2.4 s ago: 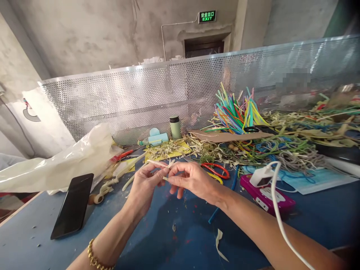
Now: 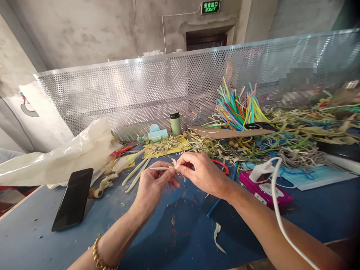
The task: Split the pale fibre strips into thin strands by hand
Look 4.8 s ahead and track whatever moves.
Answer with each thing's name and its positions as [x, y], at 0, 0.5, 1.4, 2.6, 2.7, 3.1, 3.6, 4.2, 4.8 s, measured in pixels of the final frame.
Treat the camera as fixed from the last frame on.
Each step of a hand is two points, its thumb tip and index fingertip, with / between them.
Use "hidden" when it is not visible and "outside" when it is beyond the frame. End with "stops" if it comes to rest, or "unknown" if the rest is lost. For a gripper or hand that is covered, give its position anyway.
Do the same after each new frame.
pale fibre strip bundle: [172, 167] [171, 167] [175, 169] [177, 179] [177, 179] [177, 179] [175, 177] [174, 176] [173, 176]
left hand: [178, 168]/[176, 171] [175, 167]/[174, 171] [178, 171]/[179, 174] [179, 171]/[177, 178] [179, 172]/[177, 177] [180, 172]/[176, 178] [176, 175]/[178, 180] [178, 172]/[178, 175] [174, 174]/[174, 179]

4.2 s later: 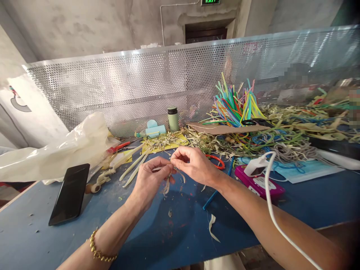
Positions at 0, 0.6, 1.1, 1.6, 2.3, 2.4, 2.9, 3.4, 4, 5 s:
pale fibre strip bundle: [172, 170] [170, 171] [167, 169] [163, 163] [155, 160] [156, 161] [157, 162] [158, 160] [161, 164] [165, 169]
thin binding thread: hidden hidden hidden hidden hidden hidden [187, 94] [175, 151] [172, 157] hidden
left hand: [175, 166]/[175, 170] [172, 169]/[172, 173] [175, 166]/[172, 170] [167, 163]/[163, 165] [158, 159]/[157, 161] [159, 159]/[158, 162] [160, 161]/[159, 163] [161, 159]/[159, 161] [164, 163]/[163, 164] [168, 166]/[169, 167]
right hand: [172, 162]/[174, 165] [172, 164]/[173, 167] [172, 162]/[175, 166] [181, 143]/[183, 149] unknown

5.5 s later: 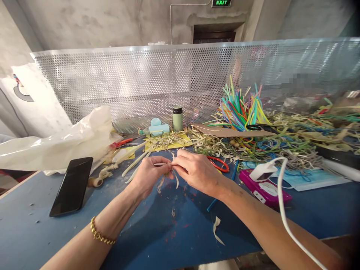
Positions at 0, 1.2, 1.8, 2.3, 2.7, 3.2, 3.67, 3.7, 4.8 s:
pale fibre strip bundle: [172, 167] [169, 160] [169, 161] [182, 176] [171, 157] [172, 160] [180, 173] [181, 174] [172, 160]
left hand: [174, 166]/[174, 167] [171, 159]/[169, 161] [171, 161]/[171, 162] [184, 172]/[182, 173] [173, 155]/[168, 157] [173, 161]/[172, 160] [183, 176]/[183, 177] [183, 175]/[183, 176] [174, 156]/[172, 159]
right hand: [175, 165]/[176, 169] [178, 160]/[173, 163] [175, 162]/[174, 166] [177, 160]/[182, 161] [175, 157]/[172, 160] [177, 158]/[174, 161] [177, 163]/[181, 165] [177, 163]/[181, 164] [178, 160]/[170, 161]

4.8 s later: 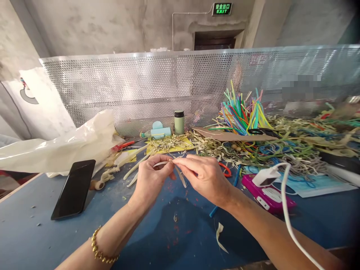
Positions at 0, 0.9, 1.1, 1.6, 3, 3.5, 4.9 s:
pale fibre strip bundle: [174, 164] [177, 163] [176, 164] [175, 164] [171, 169] [170, 170] [177, 172]
right hand: [180, 164]/[173, 165] [178, 161]/[178, 165] [179, 163]/[178, 168] [182, 161]/[182, 165] [180, 167]/[181, 176] [178, 167]/[177, 173] [178, 162]/[179, 167]

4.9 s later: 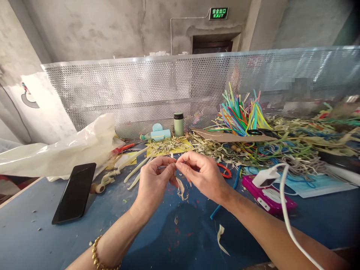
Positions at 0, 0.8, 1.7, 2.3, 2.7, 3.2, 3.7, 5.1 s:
pale fibre strip bundle: [177, 174] [170, 172] [181, 187] [180, 182] [177, 178] [178, 176] [177, 175] [178, 172]
thin binding thread: hidden [177, 162] [180, 172] hidden hidden hidden hidden hidden
left hand: [179, 163]/[177, 164] [169, 162]/[169, 165] [186, 177]/[184, 186] [185, 173]/[183, 180] [182, 169]/[180, 174] [182, 169]/[179, 173] [179, 169]/[178, 169] [181, 163]/[178, 169]
right hand: [177, 164]/[178, 169] [184, 163]/[184, 169] [180, 167]/[181, 165] [184, 168]/[185, 173] [181, 169]/[182, 173] [184, 168]/[184, 172] [182, 164]/[181, 171] [185, 168]/[183, 171]

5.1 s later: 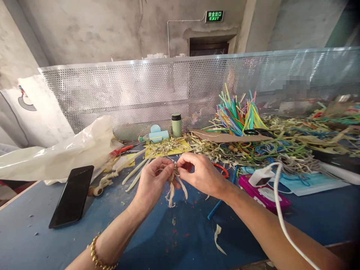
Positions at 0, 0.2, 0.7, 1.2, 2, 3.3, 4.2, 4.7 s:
pale fibre strip bundle: [174, 173] [173, 172] [168, 168] [167, 168] [167, 168] [173, 165] [173, 167] [174, 169]
left hand: [177, 164]/[175, 170] [173, 162]/[172, 167] [164, 159]/[163, 164] [161, 159]/[162, 167] [160, 157]/[160, 164] [175, 165]/[174, 172] [176, 166]/[174, 169] [177, 165]/[175, 167]
right hand: [182, 169]/[180, 172] [184, 169]/[181, 171] [187, 168]/[186, 169] [188, 167]/[188, 168] [189, 168]/[188, 169] [177, 162]/[178, 167] [177, 169]/[180, 174] [177, 168]/[177, 170]

